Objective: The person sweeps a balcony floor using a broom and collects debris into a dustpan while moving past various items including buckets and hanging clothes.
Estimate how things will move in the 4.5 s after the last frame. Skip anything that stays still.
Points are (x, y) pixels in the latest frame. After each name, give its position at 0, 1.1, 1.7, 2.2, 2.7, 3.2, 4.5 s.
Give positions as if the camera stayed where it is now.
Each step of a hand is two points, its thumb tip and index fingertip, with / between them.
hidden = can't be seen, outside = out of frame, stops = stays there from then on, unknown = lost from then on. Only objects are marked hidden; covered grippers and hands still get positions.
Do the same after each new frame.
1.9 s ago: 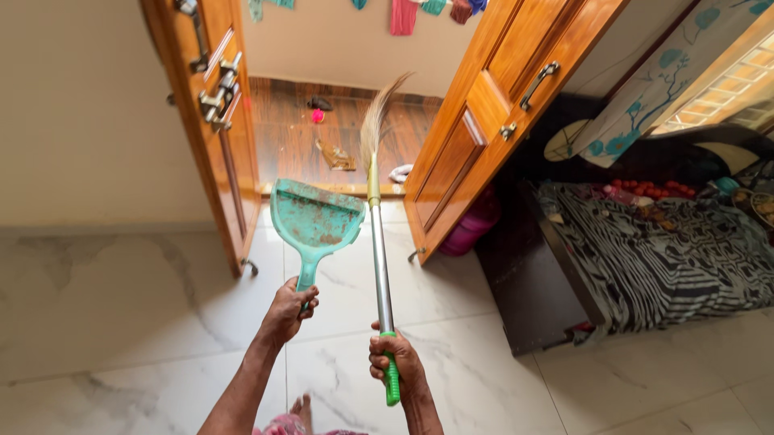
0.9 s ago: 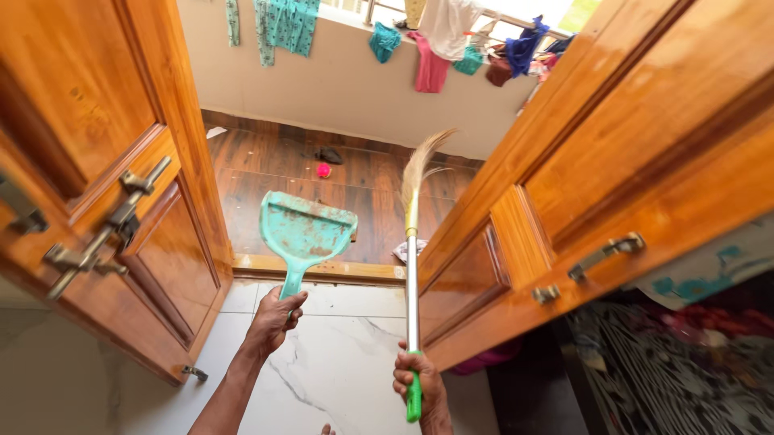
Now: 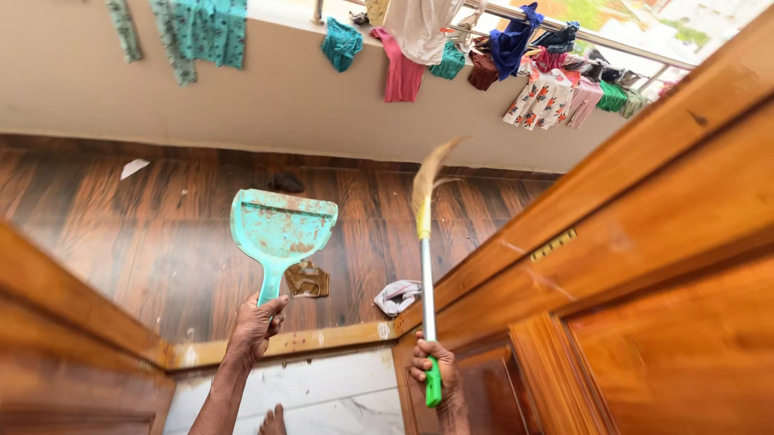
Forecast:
teal plastic dustpan: (281, 232) (348, 149) (400, 119) (439, 104) (484, 82) (526, 82) (643, 73)
grass broom with green grip: (426, 256) (470, 176) (479, 166) (499, 169) (532, 134) (563, 120) (677, 105)
left hand: (286, 298)/(278, 297) (330, 188)/(325, 188) (372, 145)/(368, 144) (408, 123)/(407, 123) (455, 98)/(454, 100) (498, 94)/(495, 97) (616, 84)/(612, 86)
right hand: (424, 341)/(419, 335) (440, 211)/(441, 217) (447, 194)/(446, 201) (449, 199)/(451, 203) (485, 159)/(486, 164) (519, 142)/(519, 148) (640, 126)/(637, 131)

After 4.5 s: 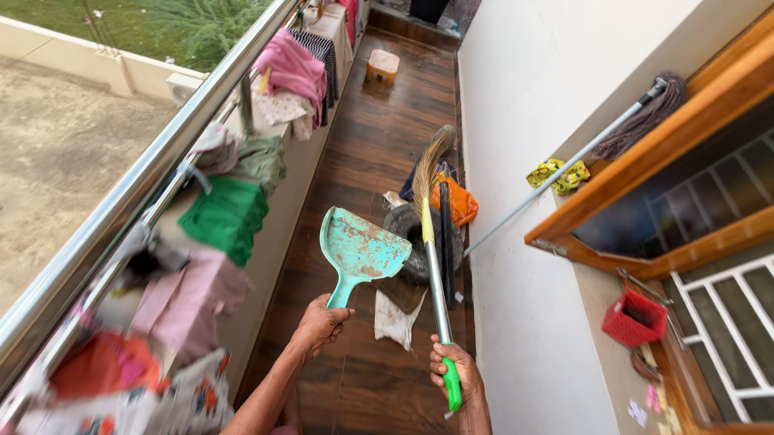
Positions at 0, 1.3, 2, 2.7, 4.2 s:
teal plastic dustpan: (360, 251) (393, 71) (412, 31) (424, 6) outside
grass broom with green grip: (432, 256) (435, 97) (459, 63) (472, 41) (456, 7)
left hand: (352, 311)/(345, 306) (389, 101)/(384, 102) (408, 55)/(404, 56) (423, 25)/(419, 25) outside
right hand: (439, 347)/(434, 339) (440, 138)/(437, 143) (461, 93)/(460, 100) (474, 62)/(473, 67) (454, 24)/(457, 24)

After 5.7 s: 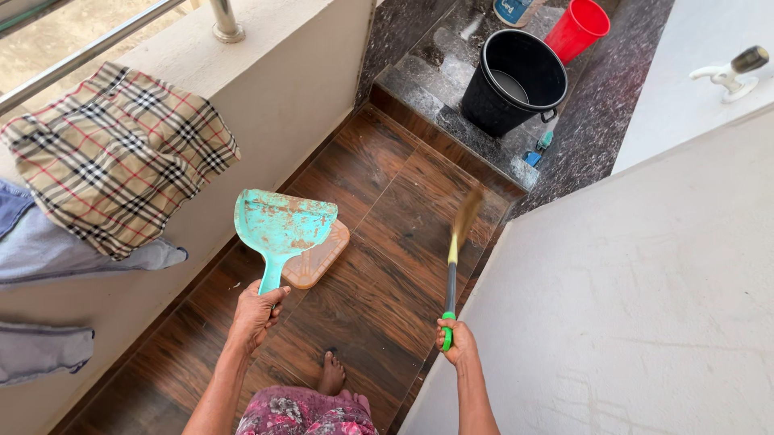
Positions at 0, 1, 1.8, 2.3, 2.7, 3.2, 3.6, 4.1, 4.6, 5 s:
teal plastic dustpan: (283, 230) (293, 224) (318, 224) (313, 212) (298, 226) (305, 218) (297, 223) (273, 244) (244, 255) (212, 278)
grass broom with green grip: (452, 268) (474, 278) (497, 271) (437, 196) (412, 207) (467, 173) (459, 169) (391, 221) (446, 198) (373, 219)
left hand: (288, 289)/(279, 288) (295, 289)/(287, 290) (324, 281)/(317, 279) (322, 271)/(314, 270) (319, 275)/(311, 277) (325, 272)/(318, 272) (320, 275)/(315, 276) (303, 294)/(295, 298) (280, 304)/(272, 309) (250, 328)/(242, 333)
right hand: (438, 316)/(441, 317) (448, 313)/(451, 316) (473, 333)/(474, 328) (450, 281)/(455, 261) (468, 270)/(465, 248) (500, 235)/(502, 228) (533, 252)/(528, 224) (480, 261)/(468, 238) (509, 261)/(505, 242) (461, 268)/(450, 251)

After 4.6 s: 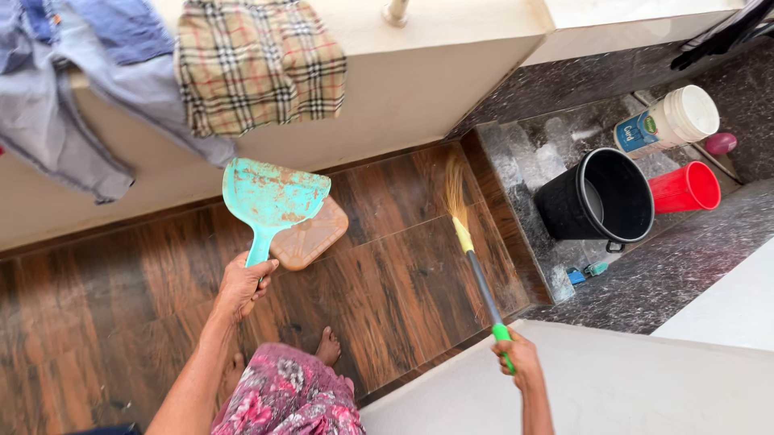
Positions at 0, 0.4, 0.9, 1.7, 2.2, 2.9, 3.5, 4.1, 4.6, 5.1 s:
teal plastic dustpan: (272, 201) (233, 203) (210, 204) (193, 208) (192, 213) (191, 198) (151, 216) (171, 213) (168, 217) (136, 228)
grass broom with green grip: (470, 255) (397, 236) (422, 221) (416, 261) (368, 232) (293, 241) (248, 293) (372, 252) (323, 271) (355, 281)
small orange plastic stool: (307, 231) (307, 231) (307, 231) (307, 231) (307, 231) (307, 231) (282, 228) (408, 237) stops
left hand: (276, 262)/(266, 261) (238, 268)/(228, 267) (218, 272)/(208, 273) (210, 275)/(199, 275) (200, 280)/(193, 280) (187, 268)/(178, 268) (148, 286)/(139, 283) (164, 280)/(161, 275) (170, 282)/(163, 282) (145, 294)/(140, 291)
right hand: (497, 346)/(501, 326) (450, 326)/(448, 305) (440, 281)/(444, 275) (422, 301)/(427, 302) (372, 286)/(377, 290) (306, 337)/(305, 337) (267, 380)/(276, 382) (364, 321)/(364, 328) (400, 362)/(401, 351) (379, 355)/(385, 352)

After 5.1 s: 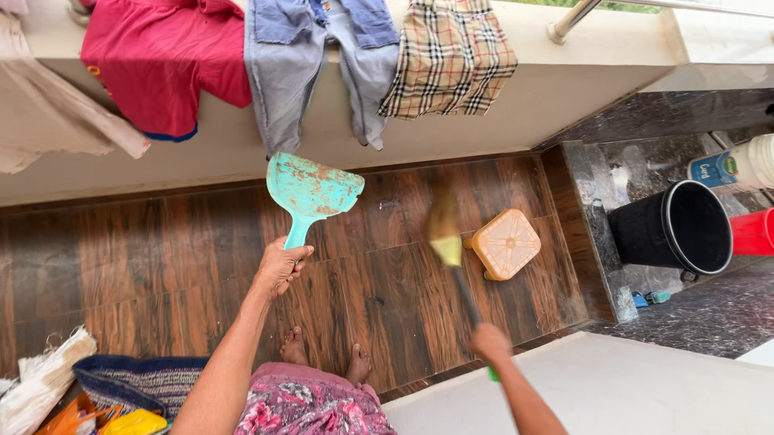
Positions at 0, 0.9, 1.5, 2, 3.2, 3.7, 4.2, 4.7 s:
teal plastic dustpan: (311, 193) (186, 192) (45, 328) (88, 326) (178, 355) (179, 374) (180, 388) (165, 387)
grass broom with green grip: (456, 271) (304, 261) (164, 298) (318, 224) (175, 174) (289, 245) (172, 235) (204, 208)
left hand: (311, 249)/(305, 246) (212, 254)/(205, 255) (120, 362)/(115, 367) (170, 348)/(162, 349) (259, 340)/(256, 346) (255, 345)/(253, 351) (251, 349)/(252, 354) (236, 352)/(243, 353)
right hand: (475, 340)/(478, 339) (389, 312)/(393, 312) (286, 318)/(280, 309) (401, 240)/(403, 237) (278, 164)/(282, 165) (345, 178)/(349, 180) (275, 201)/(275, 199) (263, 162)/(267, 161)

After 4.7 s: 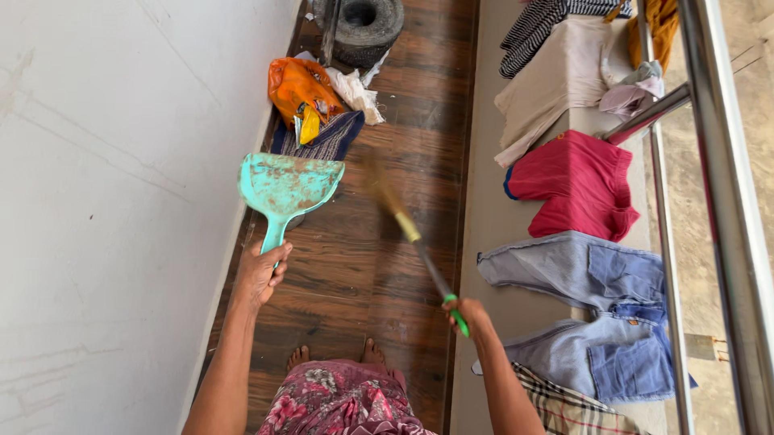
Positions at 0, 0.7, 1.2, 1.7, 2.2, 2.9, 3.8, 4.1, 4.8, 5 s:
teal plastic dustpan: (288, 191) (287, 180) (319, 167) (357, 155) (369, 150) (372, 134) (393, 98) (383, 94) (399, 78) (395, 79)
grass broom with green grip: (418, 244) (401, 245) (473, 243) (484, 209) (452, 263) (465, 227) (471, 183) (508, 91) (490, 172) (504, 105)
left hand: (289, 245)/(286, 248) (293, 239)/(290, 238) (316, 227)/(312, 226) (342, 207)/(340, 207) (350, 197)/(347, 198) (355, 182)/(354, 184) (385, 148)/(382, 151) (379, 142)/(376, 144) (393, 126)/(390, 128) (390, 125)/(387, 129)
right hand: (444, 305)/(445, 307) (445, 294)/(444, 295) (478, 331)/(475, 335) (472, 250)/(472, 255) (434, 330)/(436, 337) (454, 295)/(456, 299) (471, 236)/(472, 239) (514, 132)/(516, 136) (504, 229)/(505, 237) (509, 147)/(509, 154)

